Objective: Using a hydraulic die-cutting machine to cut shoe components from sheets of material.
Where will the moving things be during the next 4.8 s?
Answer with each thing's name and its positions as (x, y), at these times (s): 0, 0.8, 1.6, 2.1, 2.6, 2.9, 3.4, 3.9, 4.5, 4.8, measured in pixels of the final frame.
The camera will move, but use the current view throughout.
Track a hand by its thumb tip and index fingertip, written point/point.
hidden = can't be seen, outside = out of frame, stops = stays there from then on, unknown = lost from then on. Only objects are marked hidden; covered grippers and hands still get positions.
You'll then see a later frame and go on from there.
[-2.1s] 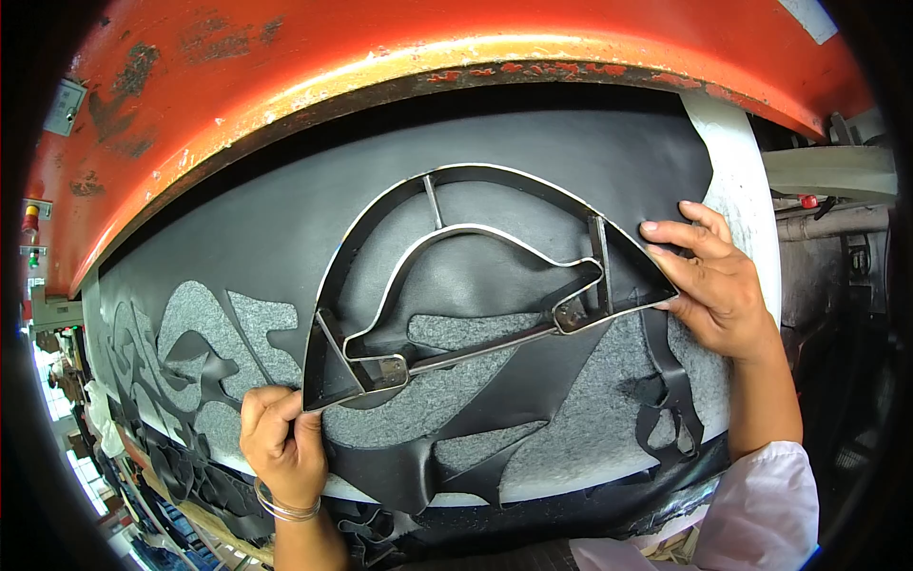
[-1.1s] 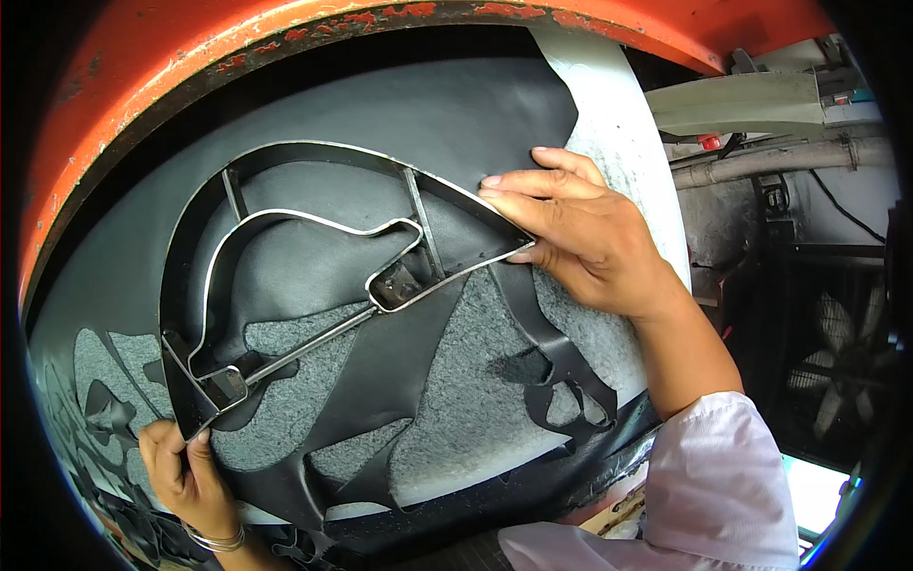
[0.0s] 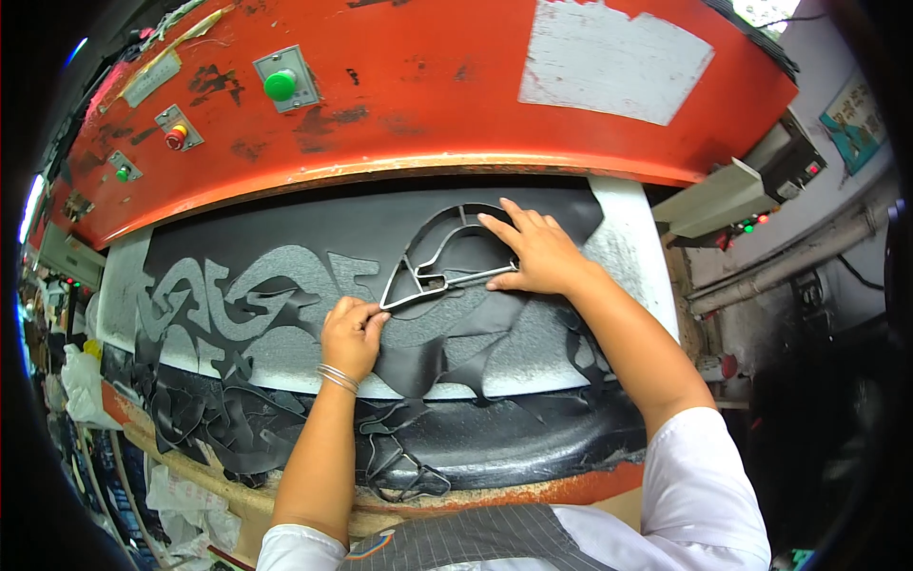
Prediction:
large crescent-shaped steel cutting die: (454, 257) (442, 243) (451, 221) (467, 238) (469, 248) (471, 250) (468, 251) (472, 257) stops
left hand: (385, 317)/(379, 313) (368, 283)/(364, 277) (361, 244)/(354, 238) (377, 282)/(369, 280) (373, 298)/(370, 291) (370, 303)/(368, 295) (362, 314)/(355, 304) (359, 324)/(347, 320) (364, 332)/(352, 325) (353, 332)/(351, 327)
right hand: (496, 289)/(484, 218) (492, 273)/(491, 259) (506, 228)/(518, 203) (548, 261)/(548, 223) (552, 260)/(547, 226) (556, 264)/(550, 230) (555, 267)/(548, 232) (569, 273)/(559, 238) (575, 278)/(569, 247) (576, 279)/(572, 248)

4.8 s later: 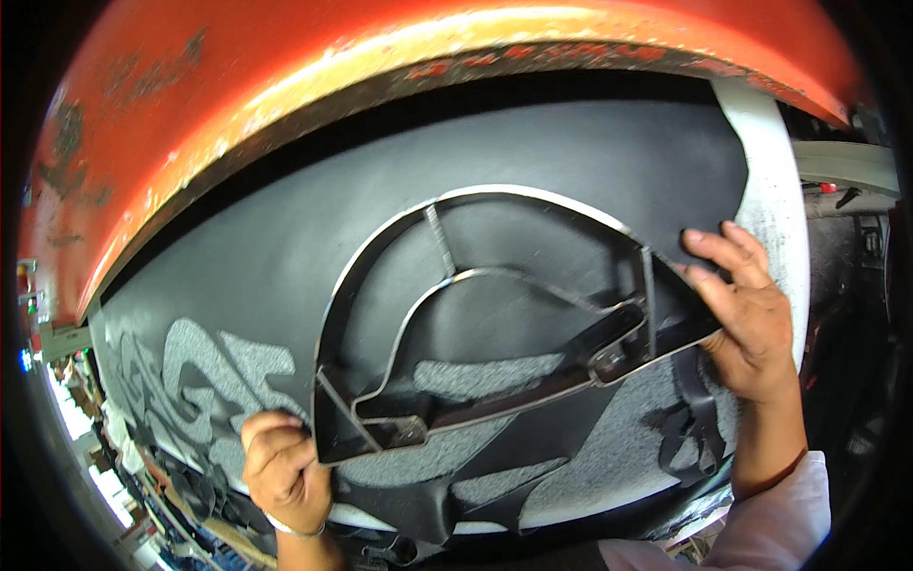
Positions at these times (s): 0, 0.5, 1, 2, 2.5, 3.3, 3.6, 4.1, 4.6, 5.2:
large crescent-shaped steel cutting die: (492, 318) (511, 306) (531, 301) (479, 283) (469, 270) (505, 311) (502, 312) (502, 300) (522, 269) (521, 250)
left hand: (328, 441)/(320, 445) (365, 441)/(338, 427) (380, 433)/(356, 419) (338, 412)/(322, 406) (332, 413)/(318, 406) (355, 450)/(332, 442) (349, 455)/(327, 445) (349, 451)/(326, 442) (356, 413)/(348, 391) (315, 409)/(305, 378)
right hand: (687, 344)/(687, 273) (698, 327)/(701, 254) (690, 329)/(698, 258) (661, 307)/(659, 259) (654, 286)/(651, 241) (698, 318)/(695, 272) (702, 314)/(697, 268) (701, 315)/(698, 262) (697, 292)/(695, 242) (692, 292)/(704, 221)

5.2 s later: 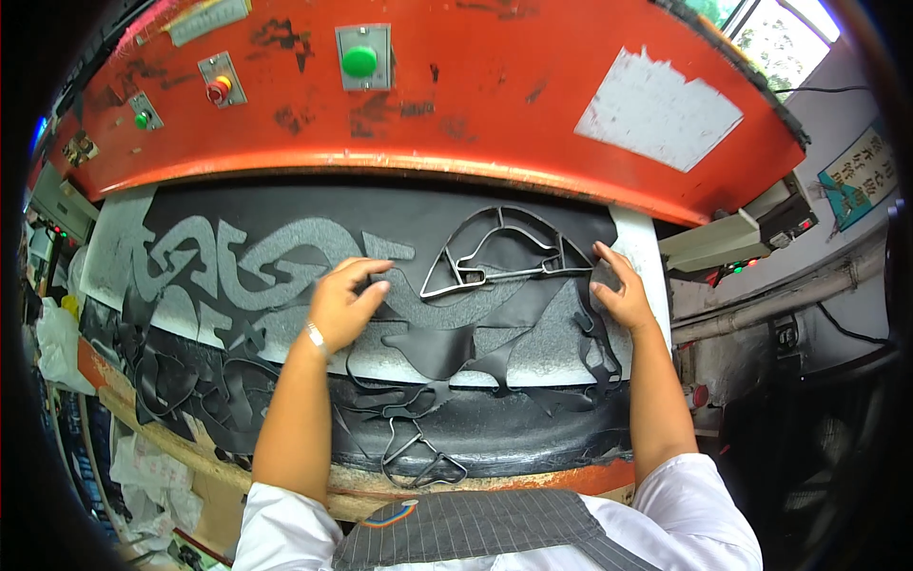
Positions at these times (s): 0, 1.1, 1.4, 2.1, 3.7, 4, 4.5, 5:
large crescent-shaped steel cutting die: (504, 254) hidden hidden (488, 238) (581, 444) (535, 473) stops
bunch of black cut leather pieces: hidden hidden hidden hidden (215, 454) (187, 412) (165, 393) (104, 403)
sliding press table with white board and wooden handle: (364, 385) (364, 385) (335, 340) (356, 364) (305, 343) stops
left hand: (376, 286)/(380, 264) (178, 278)/(173, 254) (369, 467)/(366, 455) (395, 472)/(386, 474) (236, 442)/(218, 419) (228, 438)/(204, 410) (161, 404)/(142, 369) (97, 403)/(84, 377)
right hand: (595, 286)/(600, 246) (374, 281)/(412, 269) (459, 484)/(460, 450) (522, 272)/(524, 246) (599, 529)/(603, 506) (527, 525)/(529, 497) (256, 415)/(255, 370) (233, 437)/(239, 405)

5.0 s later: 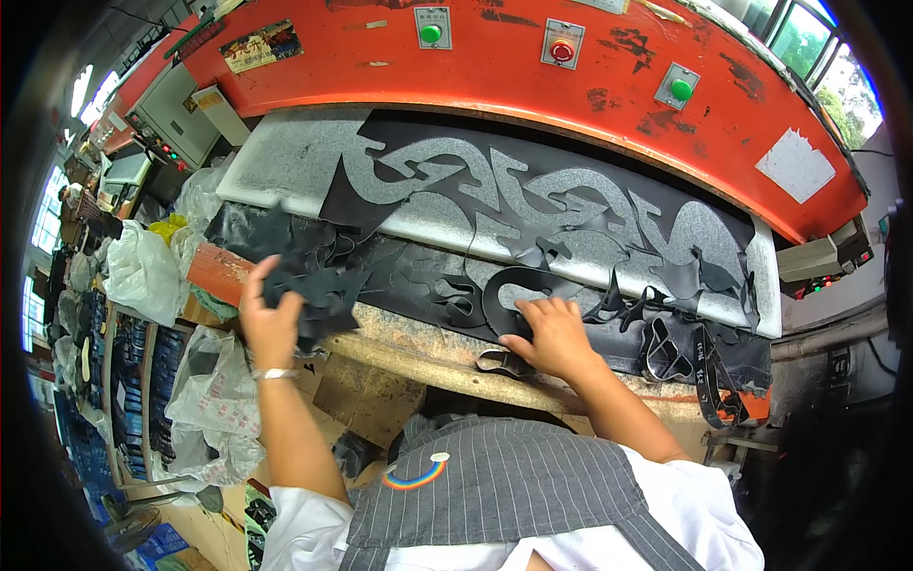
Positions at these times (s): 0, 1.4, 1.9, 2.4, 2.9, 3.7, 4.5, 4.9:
small oblong steel cutting die: (504, 363) (444, 376) (530, 373) (527, 376) (657, 278) (724, 244) (703, 258) (703, 257)
bunch of black cut leather pieces: (311, 293) (383, 372) (294, 480) hidden hidden hidden hidden hidden
black leather sheet with cut-outs: (549, 214) (549, 214) (549, 214) (549, 214) (549, 214) (556, 204) (529, 230) (529, 230)
left hand: (297, 291)/(282, 257) (383, 378)/(375, 361) (284, 490)/(279, 478) outside (269, 392)/(268, 384) (667, 247)/(669, 241) (677, 262)/(684, 251) (677, 260)/(684, 243)
right hand: (510, 335)/(523, 304) (459, 403)/(436, 358) (536, 382)/(531, 350) (541, 389)/(527, 367) (658, 297)/(666, 282) (726, 236)/(723, 241) (707, 274)/(711, 249) (707, 277)/(713, 251)

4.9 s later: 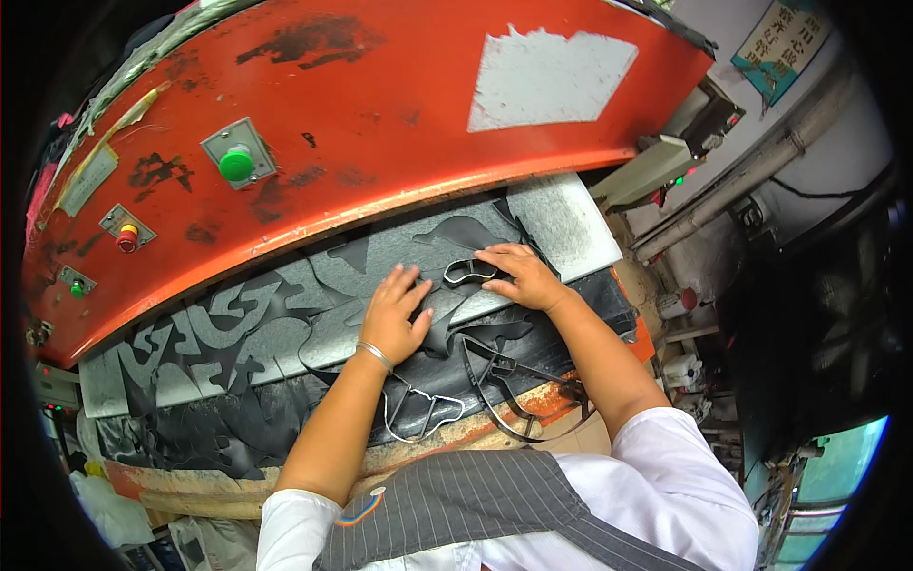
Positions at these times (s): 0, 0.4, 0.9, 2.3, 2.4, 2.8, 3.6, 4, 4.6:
small oblong steel cutting die: (469, 271) hidden hidden (468, 229) (470, 231) (473, 227) hidden hidden (536, 184)
black leather sheet with cut-outs: (314, 300) (314, 300) (314, 300) (314, 300) (314, 300) (314, 300) (314, 300) (314, 300) (314, 281)
sliding press table with white board and wooden handle: (357, 371) (357, 371) (357, 371) (357, 371) (357, 371) (357, 371) (335, 363) (341, 365) (328, 363)
left hand: (421, 309)/(421, 281) (101, 344)/(91, 351) (243, 455)/(228, 437) (454, 336)/(439, 294) (433, 353)/(419, 316) (138, 331)/(129, 324) (343, 466)/(342, 466) (362, 461)/(355, 466) (367, 304)/(360, 295)
right hand: (489, 290)/(479, 255) (394, 333)/(405, 275) (409, 462)/(407, 434) (471, 246)/(476, 214) (476, 251)/(481, 215) (447, 238)/(468, 192) (440, 474)/(425, 444) (462, 456)/(439, 436) (529, 184)/(531, 175)

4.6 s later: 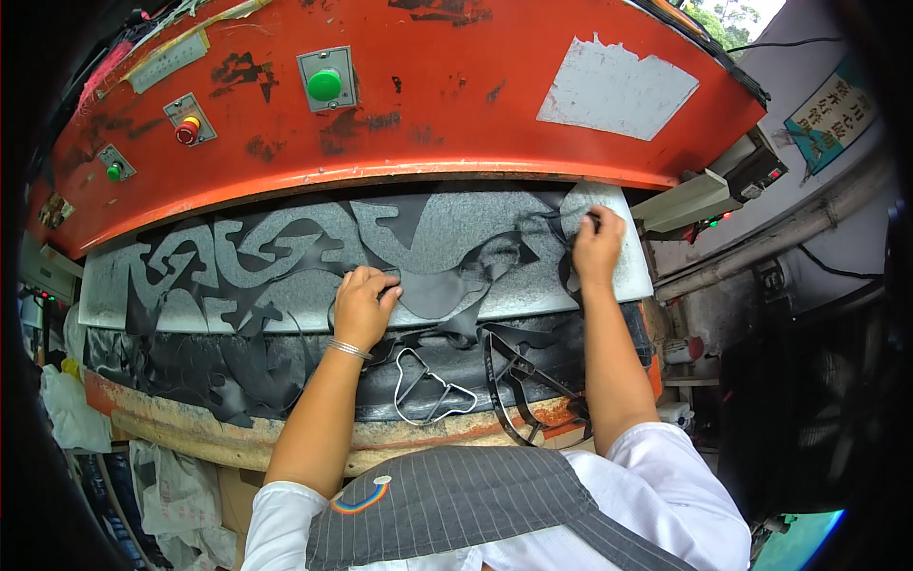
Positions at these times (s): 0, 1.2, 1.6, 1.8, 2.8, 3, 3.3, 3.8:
small oblong steel cutting die: (591, 224) (328, 347) (328, 347) (351, 346) (422, 341) (438, 356) (459, 342) (466, 366)
black leather sheet with cut-outs: (349, 257) (269, 327) (269, 327) (269, 327) (269, 327) (269, 327) (269, 327) (285, 307)
left hand: (398, 293)/(394, 283) (270, 282)/(248, 262) (87, 242)/(82, 259) (187, 316)/(168, 300) (405, 352)/(403, 329) (420, 365)/(426, 340) (426, 438)/(430, 414) (153, 376)/(150, 375)
right hand: (579, 219)/(583, 211) (445, 326)/(451, 273) (330, 222)/(379, 178) (383, 370)/(414, 336) (444, 346)/(448, 310) (459, 366)/(461, 334) (471, 352)/(480, 321) (496, 369)/(497, 341)

